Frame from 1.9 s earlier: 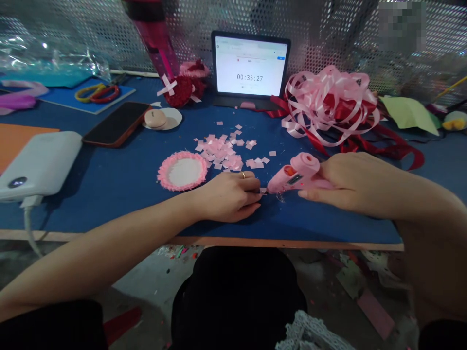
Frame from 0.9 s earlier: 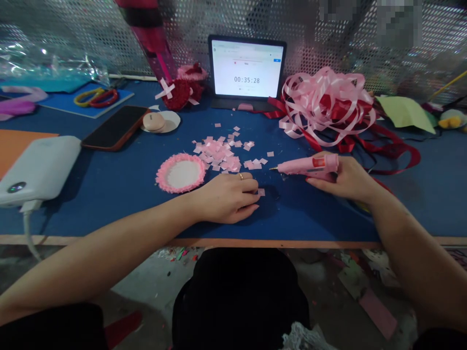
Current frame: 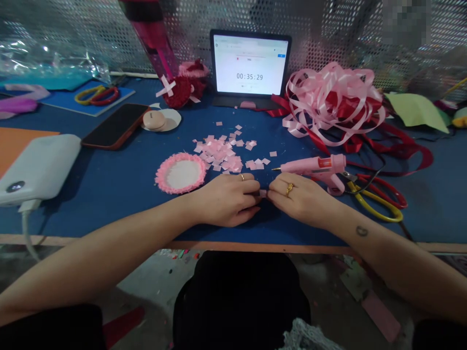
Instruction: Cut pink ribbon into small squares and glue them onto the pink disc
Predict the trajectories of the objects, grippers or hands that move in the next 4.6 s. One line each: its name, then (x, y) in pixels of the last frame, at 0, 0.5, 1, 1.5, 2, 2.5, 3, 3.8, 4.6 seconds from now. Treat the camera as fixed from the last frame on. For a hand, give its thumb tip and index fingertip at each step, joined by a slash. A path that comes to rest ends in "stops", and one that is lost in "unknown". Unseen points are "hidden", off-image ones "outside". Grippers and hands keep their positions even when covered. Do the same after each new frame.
left hand: (258, 207)/(255, 204) (257, 196)/(255, 196) (253, 197)/(258, 201) (257, 200)/(264, 202) stops
right hand: (271, 195)/(271, 197) (277, 199)/(275, 201) (279, 201)/(276, 206) (274, 194)/(271, 193) (275, 195)/(271, 196) (274, 195)/(271, 194) (276, 196)/(271, 197) (276, 196)/(273, 202) (277, 197)/(271, 201)

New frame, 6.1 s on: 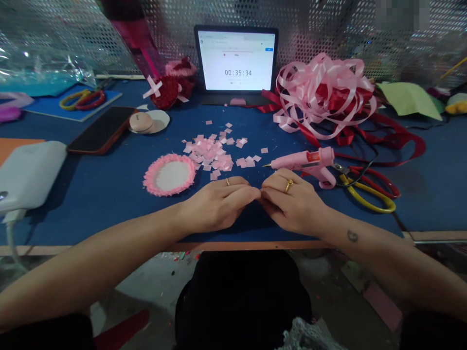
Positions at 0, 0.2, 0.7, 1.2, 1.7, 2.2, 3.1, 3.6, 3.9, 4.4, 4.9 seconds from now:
left hand: (245, 197)/(258, 200) (247, 198)/(259, 200) (251, 194)/(254, 194) (249, 196)/(253, 197) (249, 197)/(248, 202) (251, 197)/(250, 200) (250, 200)/(251, 203) (250, 201)/(248, 209) (251, 203)/(248, 212) (251, 200)/(257, 202) (250, 200)/(250, 207)

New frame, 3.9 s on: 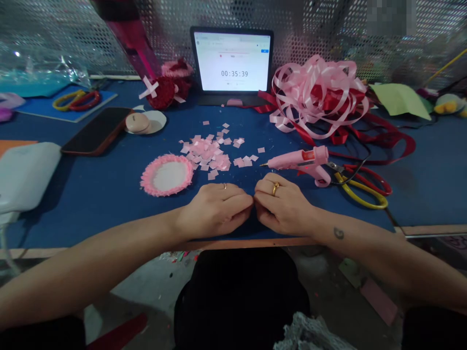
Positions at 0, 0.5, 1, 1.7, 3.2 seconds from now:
left hand: (248, 202)/(245, 210) (248, 199)/(253, 201) (247, 199)/(248, 206) (249, 204)/(245, 214) (201, 161)/(197, 175)
right hand: (256, 202)/(258, 211) (261, 197)/(261, 208) (260, 199)/(259, 209) (258, 204)/(258, 212) (262, 199)/(269, 209)

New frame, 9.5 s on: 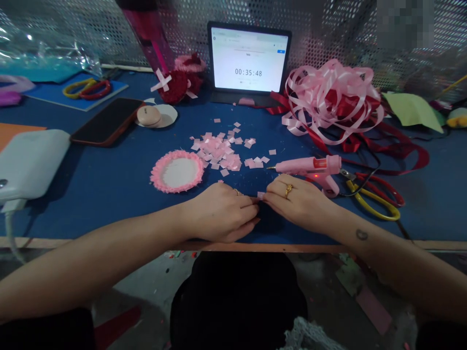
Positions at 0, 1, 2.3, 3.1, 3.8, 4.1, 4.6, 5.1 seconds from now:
small pink ribbon square: (260, 195) (265, 203) stops
right hand: (267, 199)/(263, 198) (280, 207)/(277, 212) (274, 200)/(272, 201) (277, 201)/(273, 208) stops

